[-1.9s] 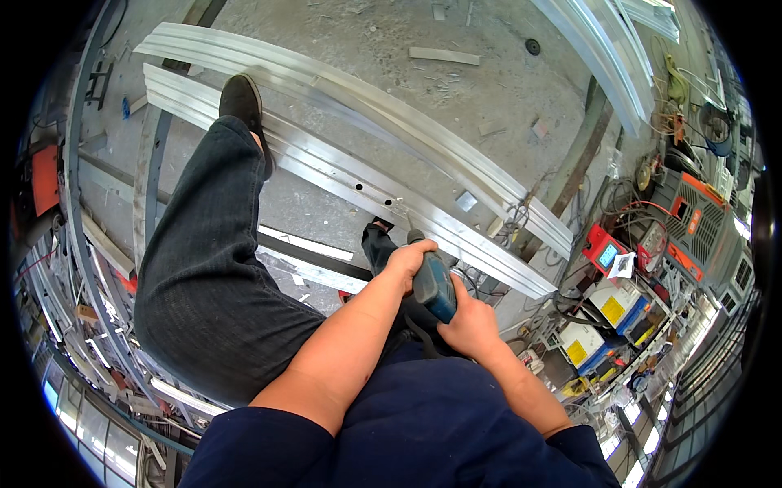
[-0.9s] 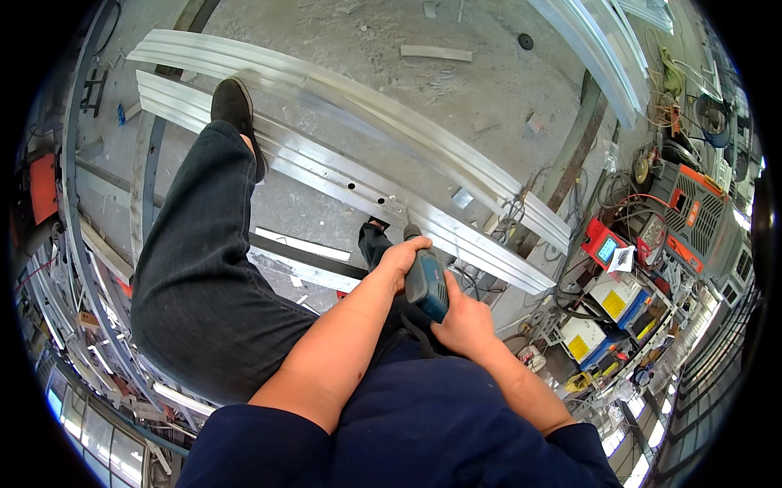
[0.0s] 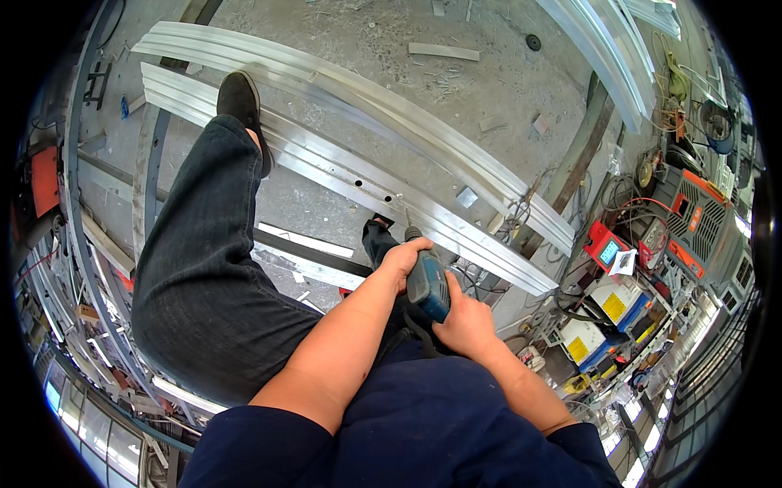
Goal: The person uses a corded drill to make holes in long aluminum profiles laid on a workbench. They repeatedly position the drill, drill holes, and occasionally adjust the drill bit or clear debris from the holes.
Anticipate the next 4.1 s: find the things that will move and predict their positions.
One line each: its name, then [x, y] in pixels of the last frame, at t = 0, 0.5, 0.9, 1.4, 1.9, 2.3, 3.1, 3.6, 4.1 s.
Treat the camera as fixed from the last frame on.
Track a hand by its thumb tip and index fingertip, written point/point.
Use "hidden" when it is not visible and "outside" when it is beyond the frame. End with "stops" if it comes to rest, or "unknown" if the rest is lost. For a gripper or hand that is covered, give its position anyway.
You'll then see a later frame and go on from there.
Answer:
blue corded electric drill: [426, 283] [426, 280] [429, 274] [438, 267] [447, 263] [453, 259] [450, 260] [449, 268] [452, 296]
left hand: [430, 239]/[432, 251] [429, 239]/[431, 249] [429, 232]/[434, 244] [434, 228]/[438, 240] [440, 225]/[442, 235] [443, 221]/[444, 232] [441, 222]/[442, 233] [442, 230]/[443, 241] [457, 251]/[453, 262]
right hand: [437, 322]/[452, 271] [438, 319]/[450, 269] [446, 314]/[454, 263] [458, 308]/[461, 257] [465, 301]/[465, 252] [470, 296]/[468, 248] [467, 299]/[465, 250] [468, 309]/[467, 259] [462, 339]/[477, 288]

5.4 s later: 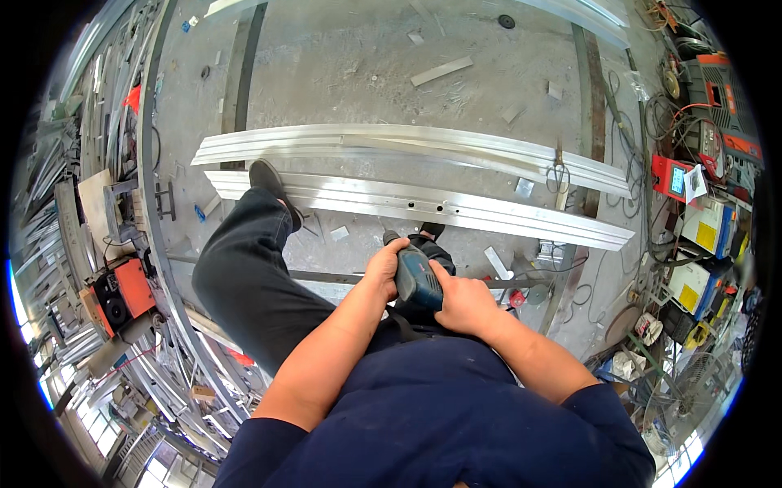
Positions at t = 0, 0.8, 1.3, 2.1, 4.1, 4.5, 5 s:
blue corded electric drill: [415, 276] [429, 246] [428, 244] [419, 239] [425, 214] [425, 212] [415, 213]
left hand: [407, 237]/[414, 247] [418, 215]/[427, 225] [416, 213]/[425, 224] [406, 206]/[415, 216] [408, 189]/[421, 199] [409, 189]/[422, 198] [400, 190]/[414, 200]
right hand: [442, 312]/[436, 261] [446, 277]/[440, 229] [444, 275]/[438, 228] [438, 268]/[433, 222] [444, 232]/[423, 193] [444, 228]/[421, 191] [438, 231]/[418, 195]

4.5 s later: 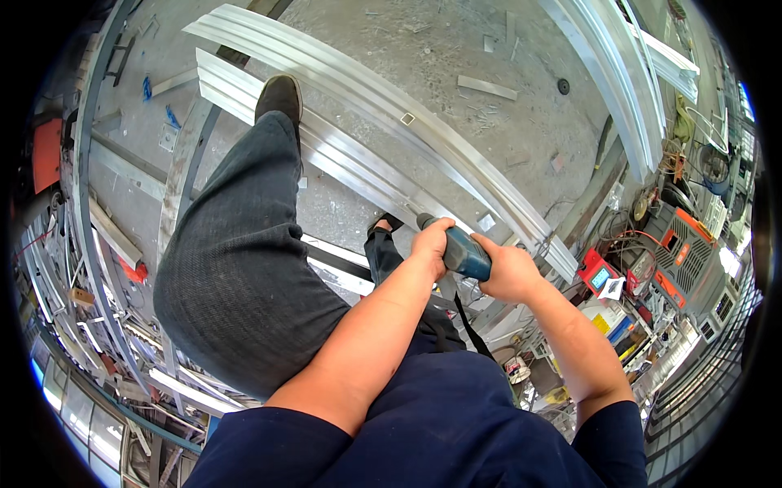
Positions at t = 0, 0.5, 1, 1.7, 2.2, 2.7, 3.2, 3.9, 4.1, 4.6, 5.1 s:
blue corded electric drill: [462, 251] [453, 248] [469, 295] [491, 321] [501, 324] [507, 318] [500, 318] [498, 319] [497, 318] [494, 319] [490, 317]
left hand: [452, 216]/[452, 227] [446, 215]/[447, 227] [471, 258]/[464, 268] [506, 310]/[480, 303] [478, 338]/[456, 342] unknown
right hand: [486, 284]/[475, 235] [478, 283]/[468, 235] [474, 333]/[487, 284] [480, 356]/[503, 322] [492, 356]/[497, 334] [495, 348]/[499, 330] [489, 348]/[493, 330] [488, 349]/[492, 329] [487, 348]/[491, 329] [483, 348]/[488, 331] [480, 346]/[485, 327]

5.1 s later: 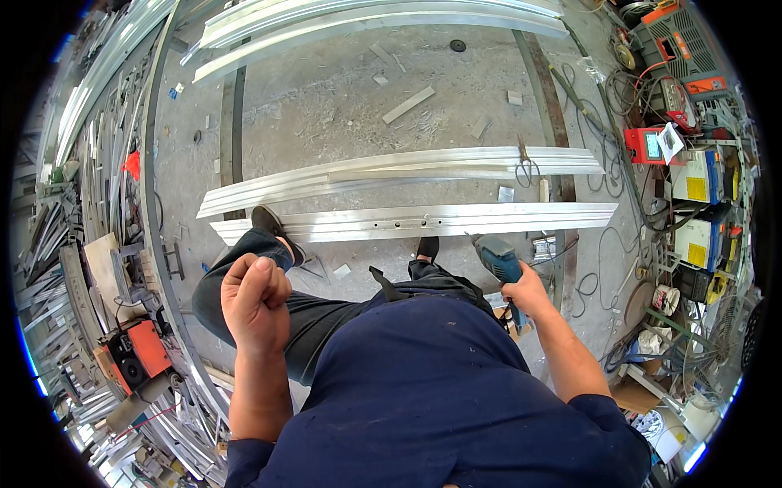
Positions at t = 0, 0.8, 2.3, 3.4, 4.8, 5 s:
blue corded electric drill: [497, 257] [477, 253] [393, 286] [391, 294] [389, 288] [387, 289]
left hand: [261, 259]/[256, 288] [344, 238]/[344, 249] [395, 264]/[395, 271] [399, 265]/[394, 276] [396, 261]/[392, 273] [395, 259]/[392, 272]
right hand: [505, 290]/[506, 270] [489, 288]/[491, 259] [412, 320]/[406, 274] [406, 329]/[401, 282] [404, 324]/[398, 276] [402, 322]/[397, 273]

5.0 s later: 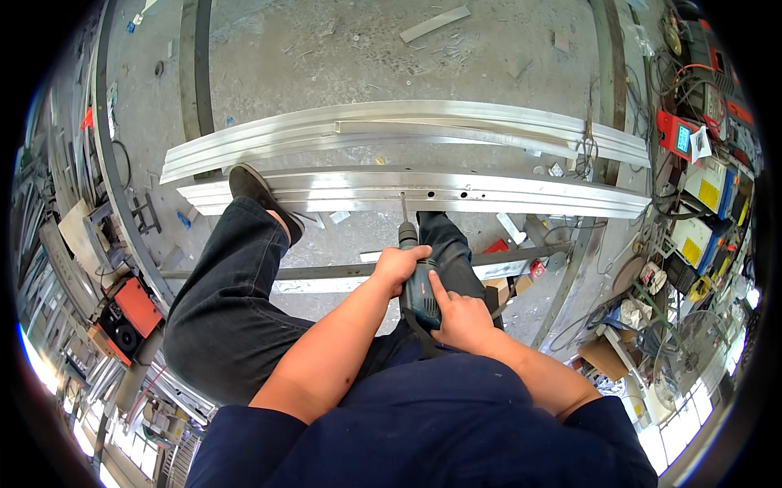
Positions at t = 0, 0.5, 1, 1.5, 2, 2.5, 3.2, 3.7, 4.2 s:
blue corded electric drill: [419, 287] [424, 282] [422, 275] [421, 262] [423, 256] stops
left hand: [428, 247]/[422, 259] [431, 242]/[426, 254] [429, 235]/[425, 247] [429, 220]/[429, 233] [430, 214]/[430, 226] stops
right hand: [438, 331]/[434, 272] [443, 326]/[439, 266] [442, 319]/[438, 258] [443, 304]/[437, 243] [444, 296]/[436, 234] [441, 298]/[436, 235] [441, 290]/[433, 228] [443, 293]/[434, 230] [441, 295]/[433, 234]

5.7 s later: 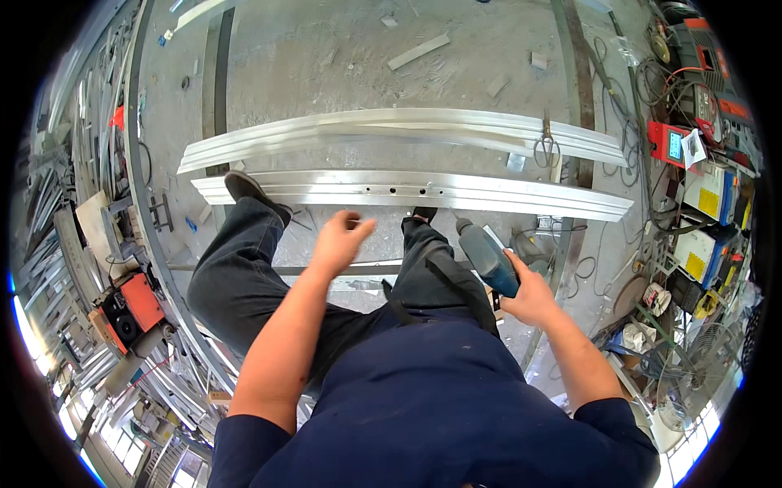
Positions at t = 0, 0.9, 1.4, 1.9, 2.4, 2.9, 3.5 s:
blue corded electric drill: [486, 257] [505, 298] [491, 309] [495, 307] [495, 302] [495, 306] [498, 295]
long grooved aluminum profile with holes: [398, 189] [407, 196] [413, 201] [418, 190] [419, 200] [424, 204] [421, 198]
left hand: [373, 223]/[357, 219] [385, 194]/[374, 173] [403, 200]/[401, 178] [402, 193]/[401, 173] [407, 208]/[412, 171] [414, 204]/[414, 177] [413, 203]/[416, 174]
right hand: [504, 299]/[507, 247] [503, 340]/[526, 303] [484, 346]/[510, 317] [489, 346]/[514, 317] [490, 340]/[514, 311] [488, 344]/[515, 315] [493, 337]/[519, 302]

